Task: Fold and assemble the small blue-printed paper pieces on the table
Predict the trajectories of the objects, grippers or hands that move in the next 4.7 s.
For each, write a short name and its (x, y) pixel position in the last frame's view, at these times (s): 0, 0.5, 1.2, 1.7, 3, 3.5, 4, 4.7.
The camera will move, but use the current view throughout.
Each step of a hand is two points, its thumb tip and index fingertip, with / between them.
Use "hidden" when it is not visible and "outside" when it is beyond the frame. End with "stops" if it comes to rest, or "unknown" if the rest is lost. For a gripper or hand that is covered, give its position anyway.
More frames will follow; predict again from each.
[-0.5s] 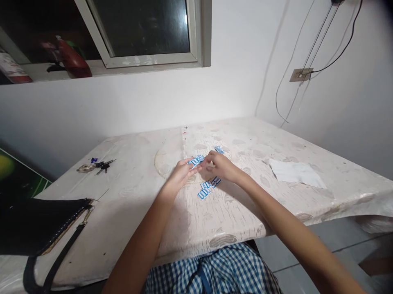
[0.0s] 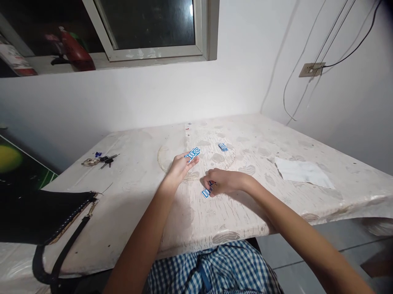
stack of blue-printed paper pieces: (193, 154) (194, 156) (203, 164) (203, 168) (195, 156) (197, 157) (203, 166) (204, 164)
loose blue-printed paper pieces: (208, 190) (208, 191) (214, 181) (214, 181) (206, 180) (217, 181) stops
left hand: (194, 158)/(196, 153) (196, 158)/(198, 155) (204, 159)/(207, 159) (207, 162)/(209, 161) (195, 156)/(197, 152) (196, 156)/(197, 154) (204, 161)/(205, 158) (205, 160)/(206, 157)
right hand: (213, 196)/(211, 192) (213, 197)/(210, 191) (210, 160)/(204, 161) (208, 163)/(202, 164) (206, 181)/(205, 179) (207, 177)/(201, 176) (211, 160)/(203, 159) (214, 154)/(206, 150)

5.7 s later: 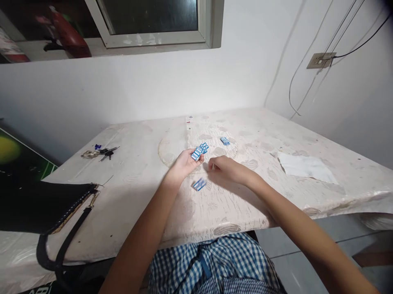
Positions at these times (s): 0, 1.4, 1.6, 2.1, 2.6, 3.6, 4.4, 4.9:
stack of blue-printed paper pieces: (200, 151) (202, 154) (203, 156) (205, 154) (207, 160) (199, 160) (198, 166) (200, 164)
left hand: (197, 150)/(199, 145) (200, 152)/(202, 149) (203, 152)/(205, 149) (204, 152)/(205, 149) (207, 155)/(208, 152) unknown
right hand: (215, 171)/(213, 173) (207, 149)/(209, 151) (206, 152)/(208, 155) (212, 143)/(209, 138) (211, 143)/(201, 142) (200, 154)/(191, 154) (200, 176)/(192, 163) (198, 170)/(196, 164)

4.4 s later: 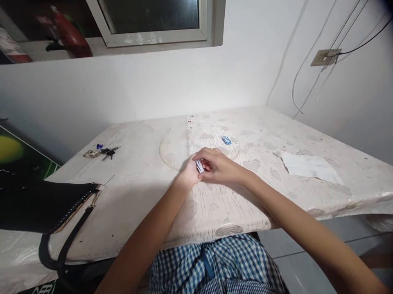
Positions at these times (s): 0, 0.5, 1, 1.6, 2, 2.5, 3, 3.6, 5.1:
stack of blue-printed paper pieces: (200, 166) (201, 164) (201, 162) (207, 153) (213, 146) stops
left hand: (204, 152)/(199, 156) (207, 158)/(199, 159) (208, 156)/(202, 156) (205, 147)/(209, 152) (211, 146)/(210, 150) (210, 144)/(209, 148) (210, 143)/(210, 143) (208, 146)/(214, 148) (210, 147)/(210, 152)
right hand: (201, 176)/(194, 162) (199, 170)/(197, 163) (202, 166)/(198, 161) (208, 147)/(209, 147) (215, 140)/(215, 141) (216, 138)/(216, 141) (217, 139)/(215, 140) (217, 137)/(217, 140) (213, 143)/(211, 138)

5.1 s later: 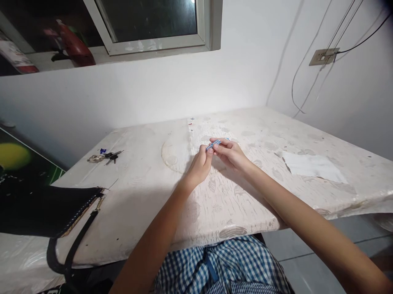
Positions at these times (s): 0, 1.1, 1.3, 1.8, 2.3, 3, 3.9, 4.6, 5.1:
left hand: (211, 149)/(212, 154) (212, 151)/(213, 156) (214, 153)/(212, 156) (217, 154)/(218, 152) (216, 154)/(217, 153) (218, 157)/(214, 152) (215, 155)/(210, 154) (213, 153)/(213, 159) (211, 149)/(209, 154)
right hand: (214, 145)/(212, 140) (213, 145)/(210, 145) (213, 142)/(210, 146) (219, 145)/(215, 142) (218, 147)/(214, 139) (219, 147)/(217, 141) (216, 145)/(214, 142) (213, 148)/(214, 150) (215, 149)/(215, 139)

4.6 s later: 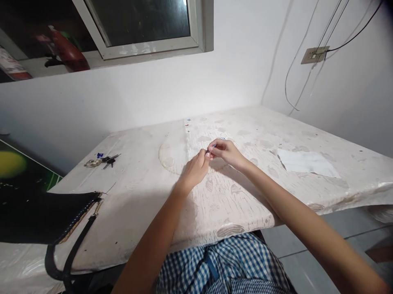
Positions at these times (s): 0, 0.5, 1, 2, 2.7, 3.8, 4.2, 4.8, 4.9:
stack of blue-printed paper pieces: (209, 151) (209, 149) (207, 157) (207, 157) (207, 157) (206, 157) (205, 157) (204, 160) (204, 161)
left hand: (209, 154)/(209, 160) (207, 150)/(206, 155) (203, 159)/(207, 160) (202, 159)/(203, 165) (202, 159)/(201, 163) (203, 160)/(202, 163) (202, 160)/(201, 163) (201, 162)/(202, 167) (201, 163)/(202, 167)
right hand: (209, 149)/(209, 151) (211, 149)/(211, 139) (213, 163)/(202, 148) (211, 159)/(204, 153) (211, 158)/(204, 154) (211, 164)/(202, 156) (210, 163)/(203, 159) stops

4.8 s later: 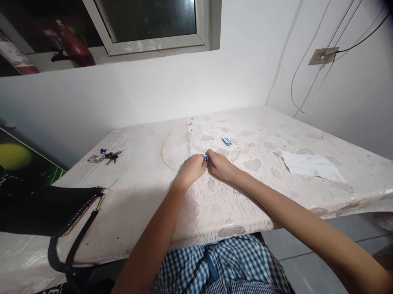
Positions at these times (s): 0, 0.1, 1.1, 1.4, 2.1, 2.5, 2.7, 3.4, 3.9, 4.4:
stack of blue-printed paper pieces: (207, 159) (207, 160) (211, 150) (211, 150) (214, 146) (211, 147) (204, 149) (178, 153) (177, 156) (185, 157)
left hand: (204, 161)/(204, 166) (204, 162)/(204, 166) (207, 148)/(209, 153) (208, 150)/(210, 152) (212, 149)/(211, 152) (214, 149)/(209, 153) (215, 150)/(213, 153) (179, 146)/(180, 144) (178, 147)/(179, 145) (189, 143)/(186, 147)
right hand: (211, 164)/(207, 161) (212, 164)/(208, 160) (212, 152)/(213, 149) (210, 152)/(212, 150) (212, 149)/(214, 147) (212, 151)/(211, 150) (210, 158)/(210, 156) (225, 141)/(226, 139) (214, 146)/(215, 144) (210, 135)/(208, 132)

